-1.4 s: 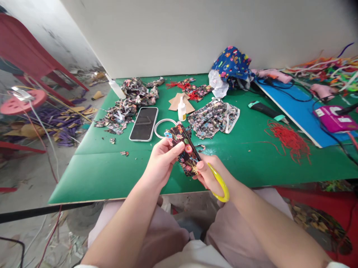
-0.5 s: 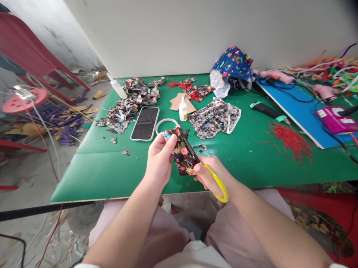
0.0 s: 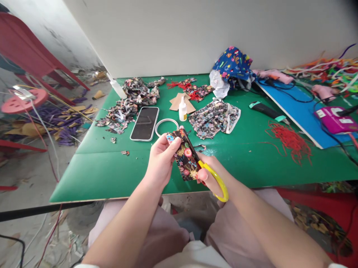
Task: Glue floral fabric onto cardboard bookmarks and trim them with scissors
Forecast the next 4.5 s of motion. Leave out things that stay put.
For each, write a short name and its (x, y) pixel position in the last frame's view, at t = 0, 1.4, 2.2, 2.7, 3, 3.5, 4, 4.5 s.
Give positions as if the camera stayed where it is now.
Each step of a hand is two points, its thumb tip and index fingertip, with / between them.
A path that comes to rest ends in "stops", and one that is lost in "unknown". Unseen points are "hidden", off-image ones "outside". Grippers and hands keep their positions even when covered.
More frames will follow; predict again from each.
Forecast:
left hand: (181, 139)/(180, 139) (187, 142)/(184, 142) (187, 143)/(184, 143) (186, 141)/(184, 141) (181, 138)/(179, 142) (184, 140)/(182, 144) (187, 141)/(185, 143) (190, 144)/(188, 141)
right hand: (203, 170)/(182, 162) (199, 158)/(182, 160) (196, 156)/(184, 165) (195, 157)/(186, 165) (205, 170)/(194, 170) (209, 171)/(186, 163) (207, 168)/(188, 164) (202, 167)/(188, 165)

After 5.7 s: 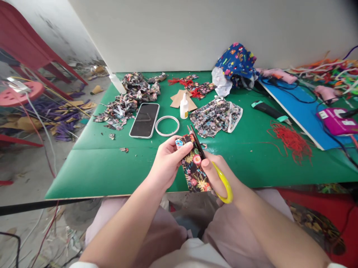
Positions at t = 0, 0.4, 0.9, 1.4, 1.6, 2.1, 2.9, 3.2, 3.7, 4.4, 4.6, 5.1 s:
yellow and red handled scissors: (208, 163) (207, 163) (218, 164) (229, 176) (230, 177) (230, 178) (230, 178) (230, 179) (229, 179) (239, 161) (235, 152) (223, 145)
black floral fabric bookmark: (194, 165) (192, 165) (180, 152) (186, 152) (188, 154) (188, 155) (188, 156) (188, 156) (188, 155) (182, 144) (186, 144) (193, 157)
left hand: (194, 144)/(191, 141) (193, 143)/(192, 141) (185, 139)/(182, 140) (195, 157)/(191, 156) (198, 160)/(193, 161) (199, 161)/(197, 150) (200, 161)/(198, 149) (200, 161)/(198, 149) (200, 162)/(198, 149) (188, 145)/(189, 147) (191, 150)/(194, 140) (203, 166)/(204, 145)
right hand: (200, 157)/(186, 158) (199, 157)/(189, 163) (227, 176)/(209, 171) (240, 192)/(224, 184) (239, 193)/(225, 186) (239, 193)/(224, 187) (238, 188)/(225, 189) (232, 186)/(223, 190) (230, 188)/(223, 191) (247, 163)/(224, 165) (221, 152)/(219, 152) (201, 152)/(210, 143)

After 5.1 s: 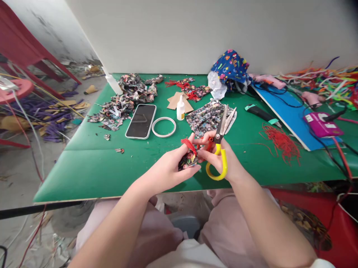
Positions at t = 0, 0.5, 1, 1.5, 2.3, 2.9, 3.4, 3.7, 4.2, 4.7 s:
yellow and red handled scissors: (218, 146) (223, 139) (228, 152) (230, 164) (227, 163) (226, 162) (225, 162) stops
black floral fabric bookmark: (189, 158) (179, 169) (179, 165) (187, 165) (189, 169) (188, 170) stops
left hand: (198, 166)/(199, 146) (196, 154)/(198, 144) (188, 149)/(186, 134) (193, 152)/(182, 127) (196, 154)/(186, 129) (196, 155)/(186, 130) (196, 154)/(186, 131) (196, 154)/(187, 131) (196, 155)/(189, 132) (196, 154)/(190, 133)
right hand: (197, 152)/(205, 144) (204, 141)/(210, 138) (215, 159)/(215, 143) (216, 177)/(220, 154) (213, 174)/(218, 152) (213, 173)/(219, 152) (214, 172)/(219, 152) stops

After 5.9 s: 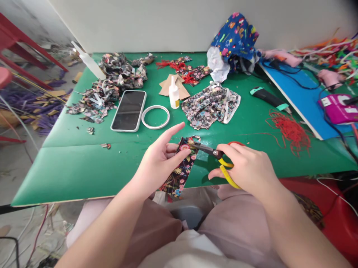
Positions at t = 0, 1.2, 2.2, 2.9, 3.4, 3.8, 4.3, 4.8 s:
left hand: (190, 150)/(184, 124) (194, 153)/(187, 127) (192, 152)/(187, 126) (191, 156)/(194, 128) (191, 157)/(194, 128) stops
right hand: (208, 173)/(219, 152) (208, 168)/(218, 152) (209, 170)/(219, 153) (209, 176)/(221, 155) (209, 171)/(218, 151) (211, 166)/(218, 150) (212, 164)/(219, 152) (214, 161)/(222, 154)

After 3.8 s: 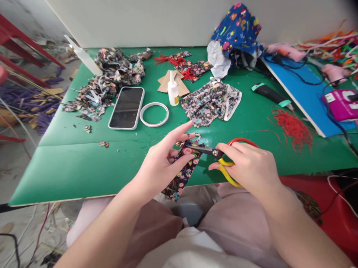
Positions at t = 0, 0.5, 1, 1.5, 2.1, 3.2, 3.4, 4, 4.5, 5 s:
yellow and red handled scissors: (220, 156) (221, 157) (221, 157) (219, 157) (219, 157) (218, 157) (218, 156) (246, 143) (218, 135) (223, 128)
left hand: (191, 156)/(190, 123) (190, 156)/(191, 124) (191, 157)/(192, 124) (190, 157)/(190, 123) (192, 158)/(195, 126) (190, 158)/(195, 125) (190, 157)/(196, 125) (192, 155)/(195, 124) (193, 160)/(198, 125) (186, 161)/(192, 123)
right hand: (211, 164)/(219, 148) (212, 162)/(219, 150) (214, 159)/(222, 152) (209, 167)/(218, 148) (207, 169)/(217, 150) (206, 168)/(217, 150) (206, 170)/(217, 151) (220, 148)/(229, 140) (195, 144)/(204, 136) (200, 136)/(212, 128)

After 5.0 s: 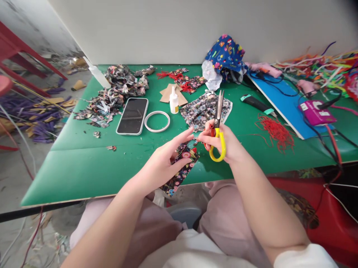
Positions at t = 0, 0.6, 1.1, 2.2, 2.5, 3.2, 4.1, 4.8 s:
yellow and red handled scissors: (217, 132) (195, 139) (213, 130) (199, 146) (199, 147) (198, 148) (204, 145) (203, 144)
black floral fabric bookmark: (180, 169) (140, 169) (156, 159) (167, 165) (168, 165) (169, 166) (159, 158) (164, 159)
floral fabric offcut strip: (195, 146) (178, 144) (191, 140) hidden hidden hidden hidden hidden
left hand: (187, 159)/(192, 128) (154, 152)/(147, 118) (164, 144)/(147, 107) (177, 154)/(157, 109) (177, 154)/(159, 111) (177, 155)/(166, 113) (167, 148)/(109, 102) (174, 153)/(136, 108)
right hand: (198, 138)/(208, 132) (190, 144)/(189, 137) (204, 131)/(207, 125) (187, 153)/(194, 140) (187, 154)/(193, 140) (187, 154)/(194, 141) (191, 155)/(199, 134) (195, 149)/(197, 132)

